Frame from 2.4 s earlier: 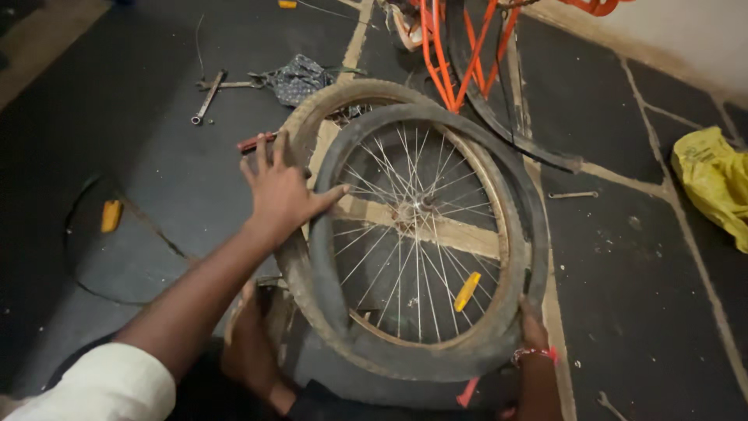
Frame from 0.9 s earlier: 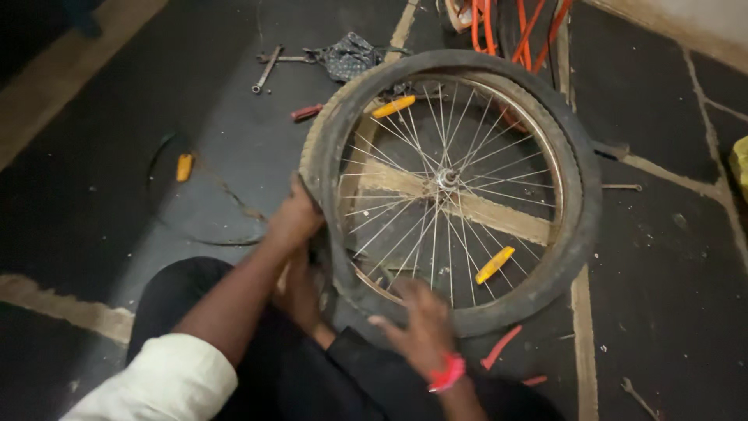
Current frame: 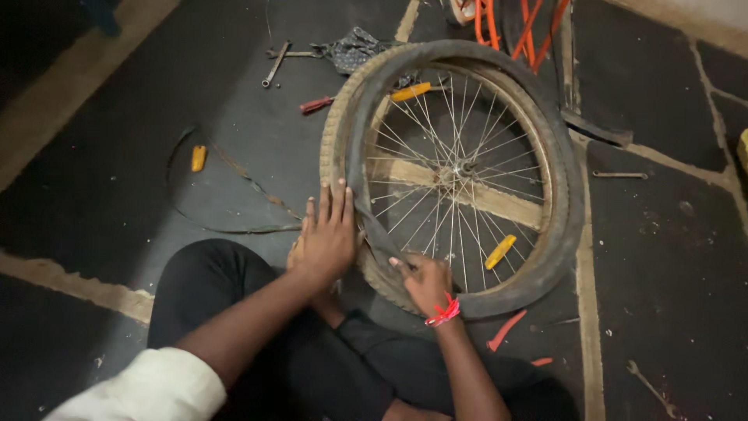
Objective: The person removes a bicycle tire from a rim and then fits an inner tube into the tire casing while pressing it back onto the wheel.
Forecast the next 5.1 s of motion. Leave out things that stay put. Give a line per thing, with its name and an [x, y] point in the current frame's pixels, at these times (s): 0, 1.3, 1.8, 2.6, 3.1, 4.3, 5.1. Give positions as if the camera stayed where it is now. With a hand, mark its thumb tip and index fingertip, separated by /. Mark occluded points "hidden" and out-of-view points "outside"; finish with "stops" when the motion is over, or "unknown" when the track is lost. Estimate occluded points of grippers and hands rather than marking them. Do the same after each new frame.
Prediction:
spoked bicycle wheel with tire: [456, 175] [464, 175] [455, 171] [441, 166] [448, 173] stops
gray rubber inner tube: [356, 175] [362, 162] [351, 158] [336, 149] [338, 170] [338, 182] [337, 189]
bent metal wrench: hidden hidden hidden hidden [573, 323] [430, 306] [429, 274]
left hand: [365, 233]/[346, 188] [346, 239]/[363, 232] [341, 239]/[361, 232] [340, 260]/[341, 218] [427, 321]/[437, 285] [418, 279]/[424, 271] [417, 280]/[423, 273]
right hand: [395, 260]/[405, 260] [397, 271]/[403, 268] [391, 269]/[399, 264] [558, 337]/[558, 320] [567, 337]/[576, 336] [438, 319]/[438, 309] [440, 274]/[442, 266]

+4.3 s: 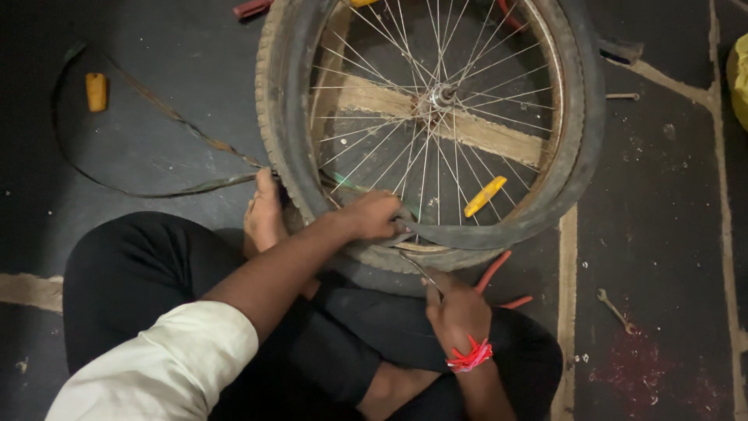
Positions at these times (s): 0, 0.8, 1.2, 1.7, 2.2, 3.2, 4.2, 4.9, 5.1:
gray rubber inner tube: [297, 117] [296, 126] [296, 123] [294, 125] [294, 125] [305, 97] [297, 126] stops
bent metal wrench: [420, 269] [419, 235] [421, 220] [423, 226] [423, 223] [412, 219] [409, 245] [393, 221] [389, 206]
left hand: [403, 233]/[408, 222] [401, 234]/[407, 224] [399, 232]/[410, 224] [399, 234]/[405, 228] [398, 233]/[406, 226] [344, 231]/[370, 217] [363, 230]/[357, 219] [365, 223]/[365, 214] [366, 225]/[365, 217]
right hand: [430, 283]/[429, 270] [434, 237]/[433, 224] [430, 214]/[427, 205] [434, 217]/[432, 206] [433, 216]/[427, 209] [418, 195]/[415, 198] [414, 251]/[411, 247] [395, 220]/[395, 213] [397, 192]/[401, 185]

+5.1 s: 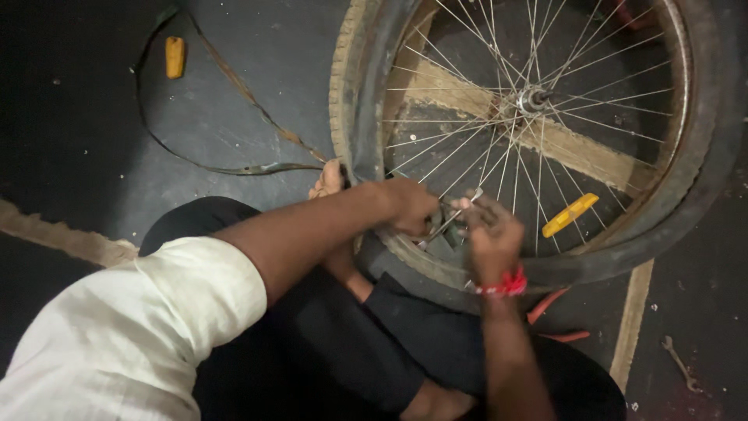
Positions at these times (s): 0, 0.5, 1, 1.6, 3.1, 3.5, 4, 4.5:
spoked bicycle wheel with tire: [529, 102] [540, 108] [525, 110] [530, 105] [524, 109] [537, 116] stops
gray rubber inner tube: [368, 117] [383, 110] [368, 113] [369, 112] [366, 122] [373, 117] [376, 104] [377, 101]
bent metal wrench: [451, 218] [451, 223] [519, 210] [490, 310] [454, 227] [450, 228] [448, 229] [454, 234]
left hand: [423, 234]/[422, 224] [399, 232]/[407, 206] [414, 219]/[403, 202] [422, 229]/[413, 203] [434, 281]/[433, 266] [415, 269]/[414, 254] [393, 259]/[402, 231] [390, 244]/[412, 237]
right hand: [464, 205]/[468, 196] [469, 199]/[465, 200] [532, 204]/[530, 196] [486, 301]/[490, 296] [472, 209]/[461, 200] [459, 203]/[455, 209] [459, 201]/[456, 207] [470, 204]/[463, 205]

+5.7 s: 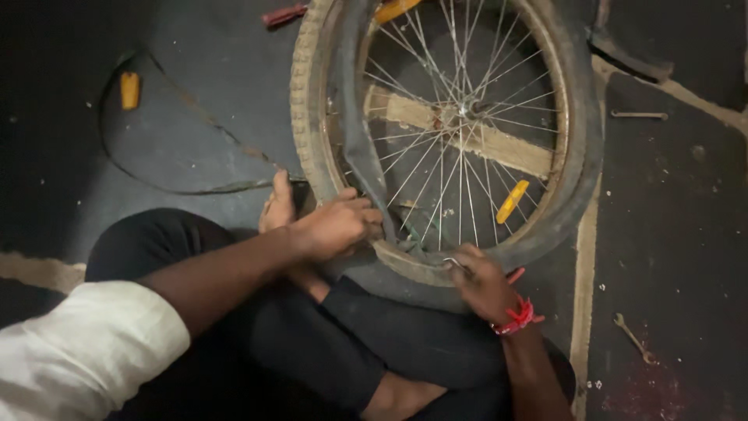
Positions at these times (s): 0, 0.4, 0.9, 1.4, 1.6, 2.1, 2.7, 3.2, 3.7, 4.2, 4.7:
gray rubber inner tube: [354, 129] [352, 131] [355, 120] [359, 124] [358, 124] [341, 118] [351, 109] [350, 98] [362, 94] [344, 102] [356, 105]
bent metal wrench: [457, 267] [422, 277] [425, 263] [412, 267] [412, 267] [432, 260] [425, 261] [452, 268] [494, 258] [433, 244] [410, 253]
left hand: [349, 248]/[374, 240] [352, 247]/[375, 240] [366, 250]/[380, 243] [386, 262]/[409, 240] [383, 272]/[403, 242] [383, 267]/[391, 243] [362, 265]/[384, 231] [350, 254]/[379, 228] [392, 271]/[399, 221] [379, 238]/[383, 229] [379, 240]/[398, 223]
right hand: [450, 268]/[443, 261] [414, 283]/[427, 260] [409, 261]/[409, 244] [389, 272]/[413, 253] [397, 276]/[411, 259] [403, 276]/[438, 255] [405, 282]/[430, 256] [434, 288]/[455, 261] [480, 261]/[487, 246] [396, 270]/[423, 232] [388, 275]/[409, 242]

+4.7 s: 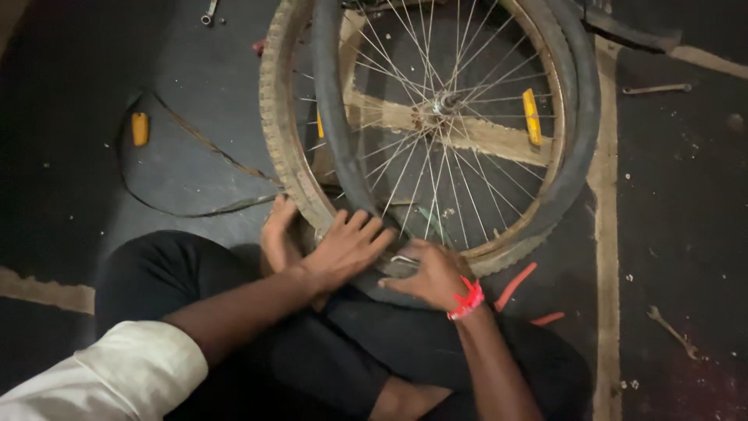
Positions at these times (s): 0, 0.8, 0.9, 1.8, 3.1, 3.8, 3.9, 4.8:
gray rubber inner tube: [333, 123] [337, 103] [327, 108] [316, 108] [307, 111] [303, 122] [300, 119] [306, 116]
bent metal wrench: [406, 261] [445, 256] [452, 264] [438, 253] [411, 249] [464, 252] [480, 248] [412, 241]
left hand: [372, 251]/[389, 232] [380, 269]/[399, 224] [396, 271]/[406, 241] [343, 248]/[367, 218] [364, 262]/[372, 229] [437, 285]/[428, 250] [446, 282]/[443, 248] [368, 238]/[383, 222]
right hand: [384, 285]/[404, 250] [424, 287]/[446, 252] [429, 294]/[451, 256] [416, 286]/[425, 245] [399, 274]/[409, 238] [456, 276]/[465, 245] [466, 276]/[470, 242] [390, 276]/[414, 234]

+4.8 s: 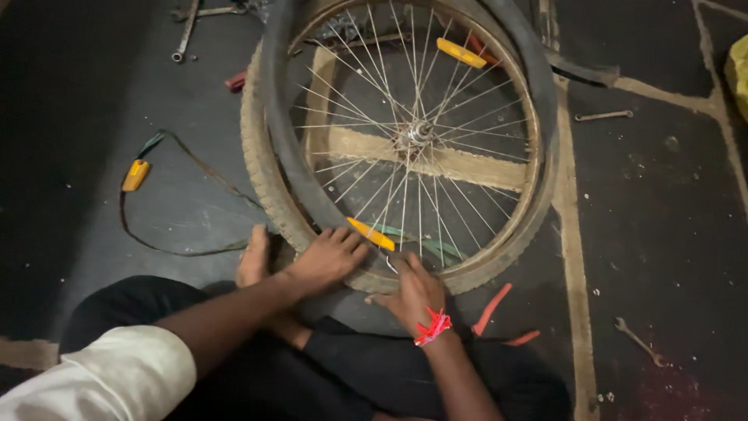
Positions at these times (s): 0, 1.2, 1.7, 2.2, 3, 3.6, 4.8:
gray rubber inner tube: [285, 146] [286, 150] [290, 144] [288, 142] [269, 147] [277, 144] [267, 150]
bent metal wrench: [392, 264] [391, 274] [403, 273] [453, 274] [403, 270] [398, 275] [464, 266]
left hand: [348, 263]/[362, 246] [361, 271]/[372, 254] [365, 283]/[365, 271] [358, 282]/[371, 241] [350, 278]/[356, 261] [353, 276]/[362, 257] [348, 284]/[358, 241]
right hand: [370, 300]/[392, 257] [378, 301]/[389, 270] [390, 302]/[400, 272] [448, 301]/[446, 276] [386, 305]/[400, 263] [391, 301]/[407, 275] [463, 288]/[455, 263]

